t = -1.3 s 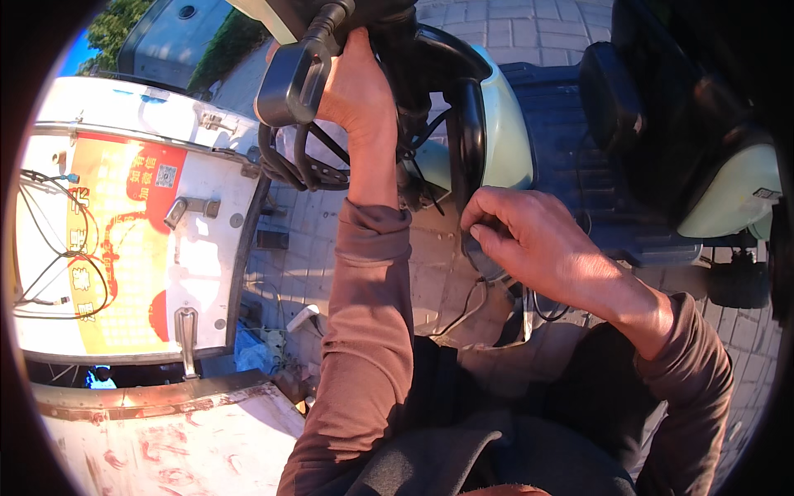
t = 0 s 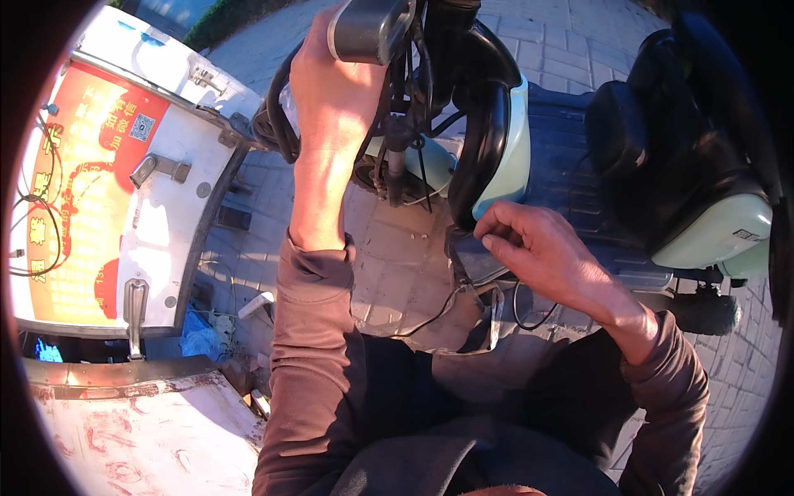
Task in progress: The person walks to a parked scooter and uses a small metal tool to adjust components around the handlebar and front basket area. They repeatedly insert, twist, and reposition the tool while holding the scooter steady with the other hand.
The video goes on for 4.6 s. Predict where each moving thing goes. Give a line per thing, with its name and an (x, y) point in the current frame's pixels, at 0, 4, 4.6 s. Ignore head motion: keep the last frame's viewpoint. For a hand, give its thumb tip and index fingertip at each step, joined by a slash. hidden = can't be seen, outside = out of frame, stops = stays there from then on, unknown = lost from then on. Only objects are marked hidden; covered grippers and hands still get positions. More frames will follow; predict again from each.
mint-green scooter's steering assembly with basket: (416, 74) (401, 130) (395, 134)
left hand: (392, 39)/(372, 20) (364, 57)/(344, 32) (365, 55)/(349, 33)
right hand: (492, 242)/(487, 233) (587, 143)/(577, 111) (476, 229)/(479, 231)

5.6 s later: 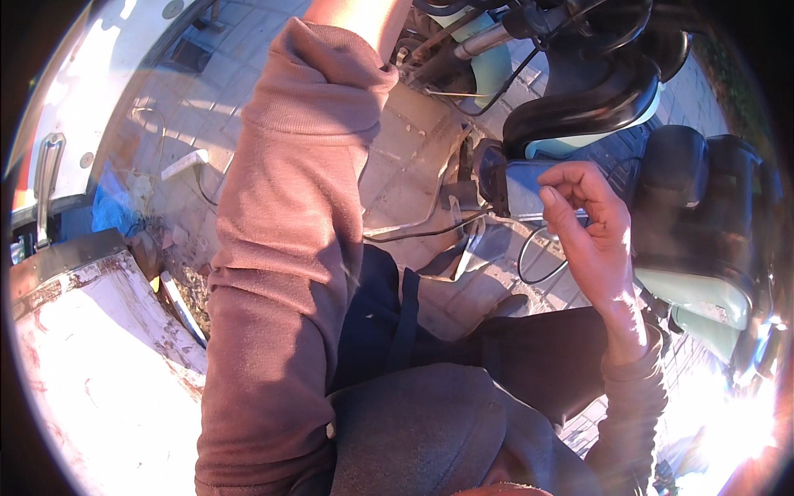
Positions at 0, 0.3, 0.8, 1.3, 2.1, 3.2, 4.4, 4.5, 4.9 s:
mint-green scooter's steering assembly with basket: (521, 22) (533, 21) (543, 12) (537, 15) outside outside (650, 3) (649, 3) (641, 1)
right hand: (541, 195)/(540, 184) (532, 210)/(534, 199) (538, 204)/(536, 189) (519, 167)/(515, 139) (500, 74)/(504, 71) (522, 69)/(514, 69) unknown

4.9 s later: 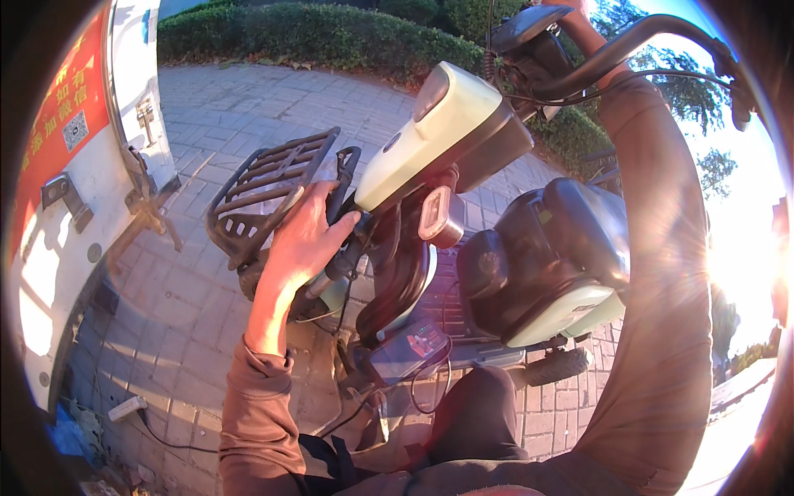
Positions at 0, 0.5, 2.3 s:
right hand: outside outside outside/(488, 8)

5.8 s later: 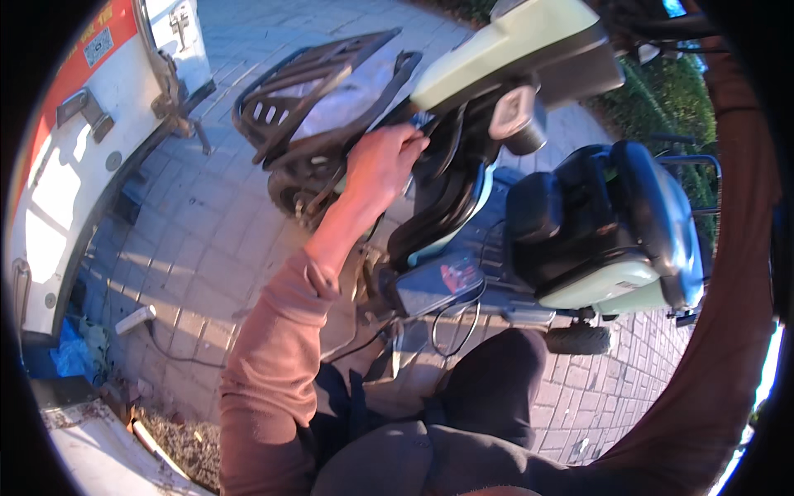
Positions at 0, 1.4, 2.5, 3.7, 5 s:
mint-green scooter's steering assembly with basket: (453, 112) (458, 107) (443, 103) (438, 104) (451, 113)

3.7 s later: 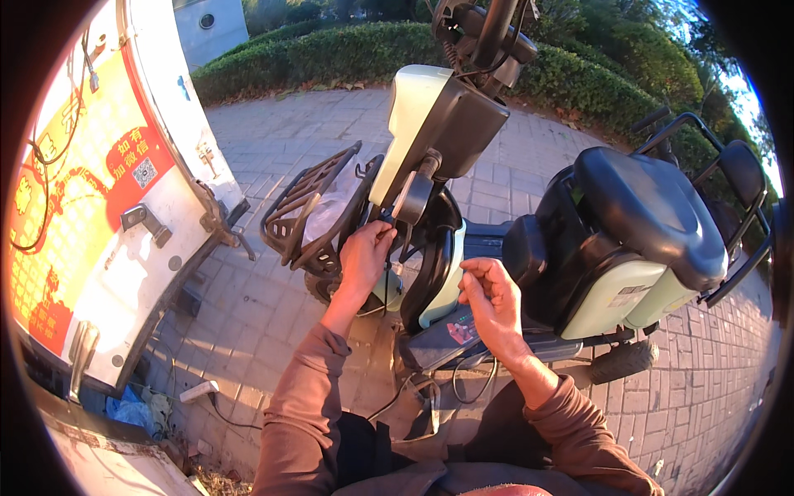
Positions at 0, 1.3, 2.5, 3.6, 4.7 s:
left hand: (394, 231)/(388, 230) (401, 233)/(397, 231) (406, 235)/(403, 232) (399, 233)/(394, 230) (406, 228)/(403, 235)
right hand: (466, 278)/(463, 268) (480, 264)/(476, 261) (498, 242)/(489, 255) (490, 259)/(478, 267) (473, 288)/(467, 291)

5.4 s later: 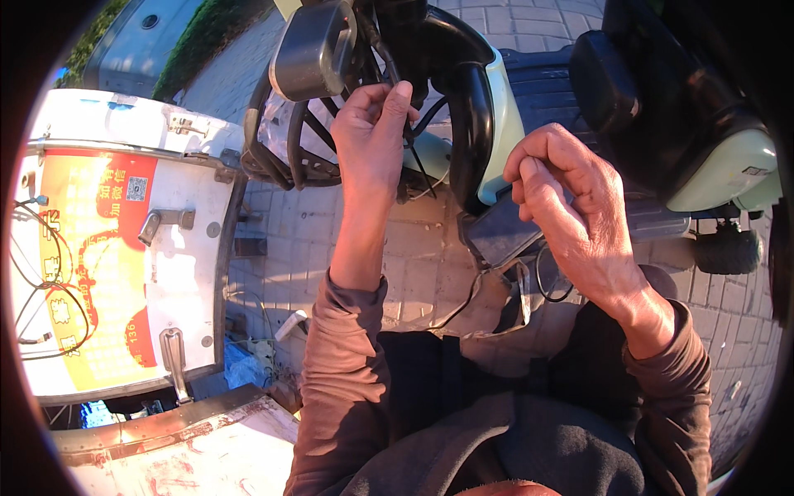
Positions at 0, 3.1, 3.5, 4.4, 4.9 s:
mint-green scooter's steering assembly with basket: (378, 50) (387, 81) (372, 64) (357, 72) (364, 73)
left hand: (405, 86)/(405, 92) (301, 143)/(284, 153) (269, 113)/(260, 129) (264, 88)/(257, 91) (263, 92)/(255, 100)

